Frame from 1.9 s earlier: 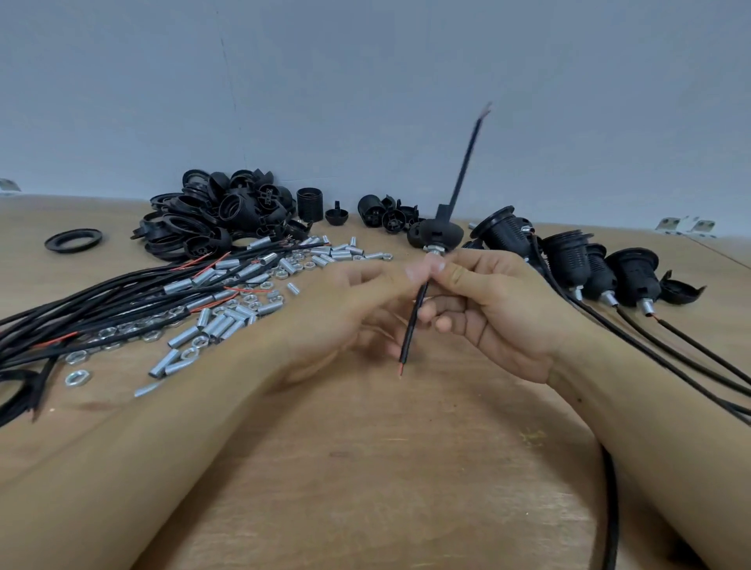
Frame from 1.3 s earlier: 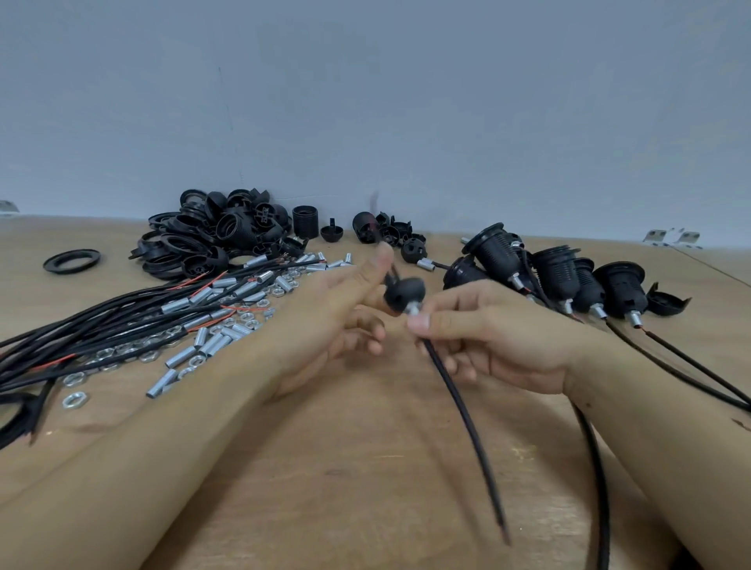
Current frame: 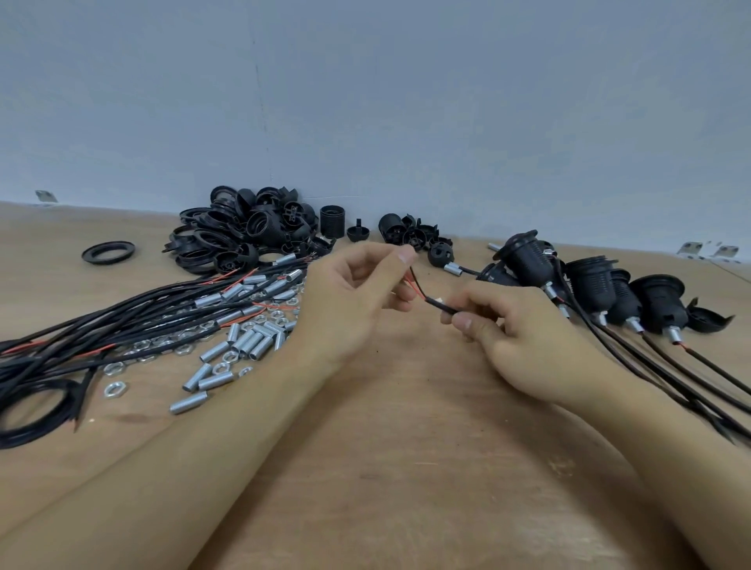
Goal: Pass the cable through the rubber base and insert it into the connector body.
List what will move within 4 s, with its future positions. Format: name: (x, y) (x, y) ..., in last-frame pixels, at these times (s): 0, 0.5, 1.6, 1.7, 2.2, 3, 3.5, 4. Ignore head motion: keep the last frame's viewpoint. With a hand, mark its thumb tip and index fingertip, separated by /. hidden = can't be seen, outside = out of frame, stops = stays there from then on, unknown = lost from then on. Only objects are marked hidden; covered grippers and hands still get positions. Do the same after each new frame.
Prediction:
black two-core cable: (446, 309) (448, 286) (484, 262) (474, 279) (465, 303) (483, 318) (483, 319) (476, 322)
black base cap with metal stem: hidden hidden (509, 355) (501, 362) (476, 363) hidden hidden hidden
black threaded connector body: (332, 221) (332, 221) (388, 291) (396, 305) (385, 300) (394, 308) (395, 311) (394, 315)
left hand: (404, 256)/(412, 263) (427, 284)/(419, 282) (395, 264)/(405, 276) (392, 271)/(409, 295) (391, 265)/(403, 303) (393, 265)/(400, 316) (394, 273)/(412, 324) (392, 284)/(411, 328)
right hand: (456, 315)/(441, 322) (442, 290)/(431, 300) (468, 260)/(462, 274) (453, 277)/(451, 286) (430, 291)/(427, 306) (426, 298)/(427, 308) (424, 298)/(425, 308) (421, 303)/(427, 309)

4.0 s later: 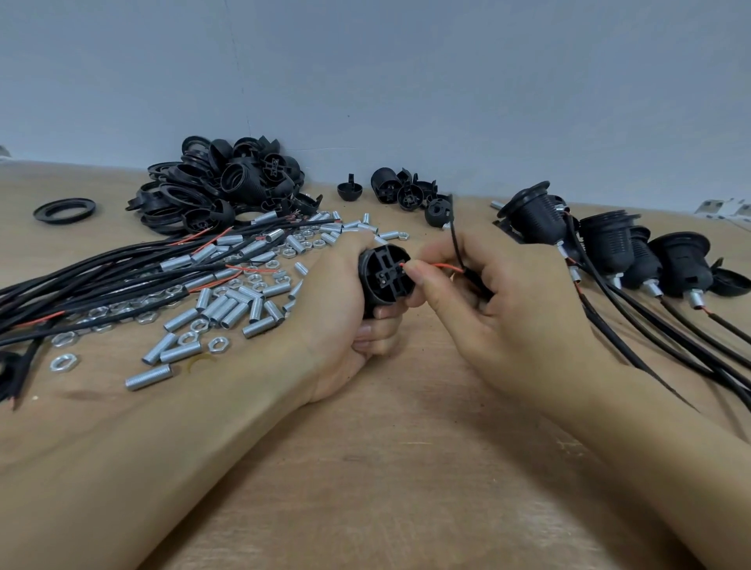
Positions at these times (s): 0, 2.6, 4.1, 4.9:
black two-core cable: (479, 282) (479, 259) (639, 383) (603, 323)
black threaded connector body: (384, 276) (388, 268) (386, 260) (383, 257)
left hand: (382, 241)/(403, 291) (387, 231)/(409, 295) (388, 218)/(374, 276) (381, 215)/(375, 273)
right hand: (414, 260)/(421, 269) (430, 260)/(434, 264) (433, 233)/(424, 209) (425, 249)/(414, 215)

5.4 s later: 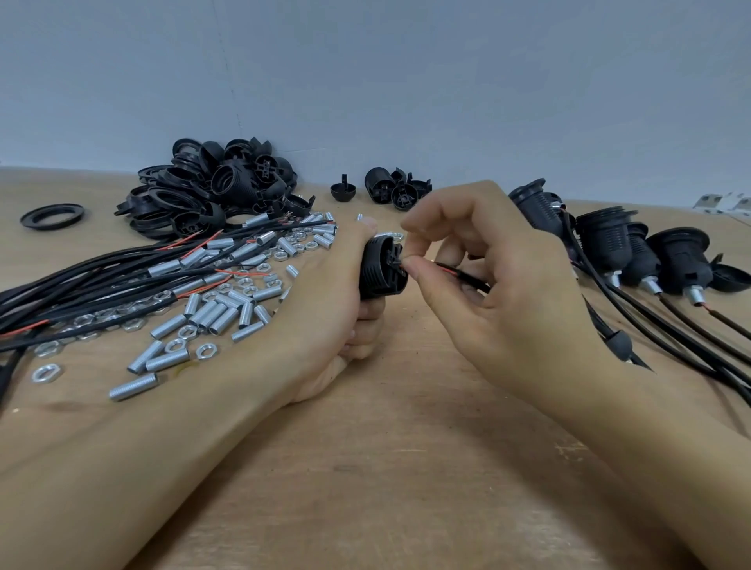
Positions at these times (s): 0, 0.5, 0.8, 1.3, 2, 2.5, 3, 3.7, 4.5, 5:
black two-core cable: (598, 323) (474, 250) (553, 310) (575, 328) (578, 370) (614, 403) (446, 241) (412, 266) (448, 282) (443, 278)
black base cap with metal stem: (618, 344) (620, 347) (621, 349) (607, 348) (487, 324) (469, 265) (494, 259) (488, 280) (485, 290) (476, 290)
left hand: (373, 219)/(371, 287) (378, 216)/(389, 284) (377, 217)/(371, 274) (375, 218)/(368, 277) (374, 217)/(369, 279) (371, 218)/(362, 272) (385, 223)/(374, 281) (373, 226)/(373, 283) (375, 235)/(370, 293) (374, 228)/(375, 291)
right hand: (410, 260)/(412, 224) (410, 252)/(411, 220) (549, 330)/(559, 311) (583, 370)/(579, 309) (488, 358)/(479, 306) (423, 290)/(415, 249) (437, 239)/(425, 213) (433, 260)/(422, 269) (420, 267)/(424, 287) (409, 280)/(403, 248)

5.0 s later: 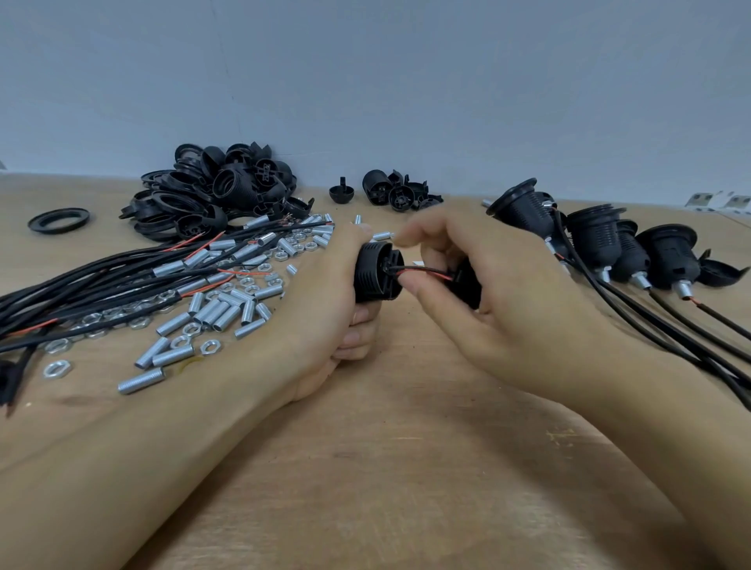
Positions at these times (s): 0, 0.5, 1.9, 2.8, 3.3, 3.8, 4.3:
black two-core cable: (437, 273) (428, 267) (470, 295) (457, 310) (451, 303) (463, 302) (458, 305)
black base cap with metal stem: (468, 283) (462, 272) (425, 284) (411, 303) (408, 300) (420, 292) (413, 300)
black threaded connector body: (377, 271) (372, 268) (372, 270) (362, 306) (368, 302) (380, 292) (373, 302)
left hand: (371, 226)/(372, 286) (363, 225)/(361, 279) (383, 212)/(385, 278) (354, 209)/(354, 321) (331, 185)/(369, 313) (271, 197)/(267, 211) (188, 226)/(171, 196)
right hand: (404, 275)/(398, 245) (426, 302)/(399, 248) (379, 322)/(380, 254) (362, 367)/(383, 287) (366, 344)/(371, 285) (388, 313)/(397, 285) (384, 329)/(386, 296)

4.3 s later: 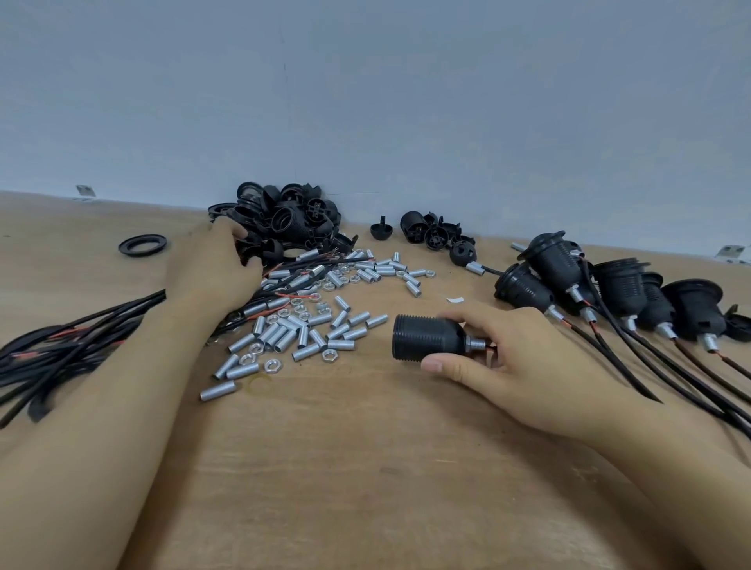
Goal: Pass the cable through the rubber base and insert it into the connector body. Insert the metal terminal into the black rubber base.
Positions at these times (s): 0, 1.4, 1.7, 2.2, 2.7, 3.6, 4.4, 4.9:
black two-core cable: (493, 346) (512, 320) (525, 310) (551, 299) (529, 307) (522, 321) (527, 315) (552, 317)
black base cap with metal stem: (453, 338) (477, 301) (491, 287) (512, 264) (489, 294) (485, 304) (491, 294) (603, 251)
black threaded connector body: (418, 337) (441, 292) (456, 273) (476, 248) (453, 288) (448, 297) (457, 287) (602, 242)
black plastic ring: hidden (419, 285) (423, 272) (410, 263) (425, 283) (423, 294) (437, 284) (602, 232)
left hand: (251, 257)/(239, 230) (418, 265)/(417, 268) (409, 259)/(420, 252) (401, 249)/(421, 258) (416, 271)/(432, 270) (392, 249)/(419, 238) (398, 244)/(418, 236) (389, 284)/(390, 266)
right hand: (428, 362)/(427, 332) (447, 310)/(446, 281) (457, 296)/(459, 270) (479, 274)/(490, 245) (457, 315)/(466, 269) (455, 311)/(456, 296) (465, 300)/(462, 279) (595, 271)/(597, 265)

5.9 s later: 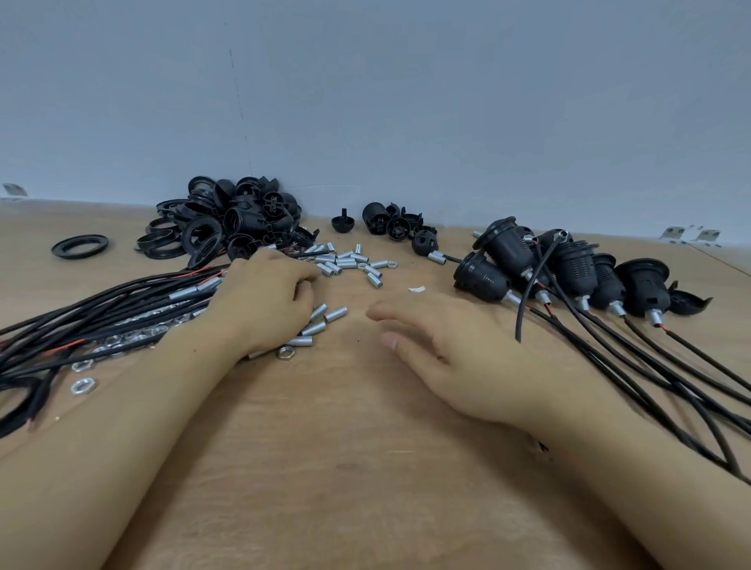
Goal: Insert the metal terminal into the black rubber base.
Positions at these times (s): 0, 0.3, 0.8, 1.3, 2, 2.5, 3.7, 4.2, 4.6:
small threaded metal tube: (336, 314) (338, 319) (342, 327) (377, 323) (401, 284) (412, 263) (410, 278) (416, 276) (416, 288)
small metal hex nut: hidden hidden hidden (353, 264) (397, 283) (404, 260) (410, 277) (418, 276) (415, 287)
left hand: (301, 280)/(321, 276) (333, 289)/(339, 291) (339, 302)/(352, 299) (349, 272)/(351, 257) (390, 291)/(391, 271) (364, 296)/(389, 245) (373, 309)/(393, 251) (367, 299)/(391, 249) (380, 307)/(403, 260)
right hand: (387, 333)/(363, 306) (359, 346)/(330, 304) (370, 344)/(341, 335) (373, 319)/(378, 321) (403, 287)/(398, 282) (419, 273)/(416, 260) (418, 284)/(413, 276) (426, 277)/(419, 279) (423, 284)/(414, 290)

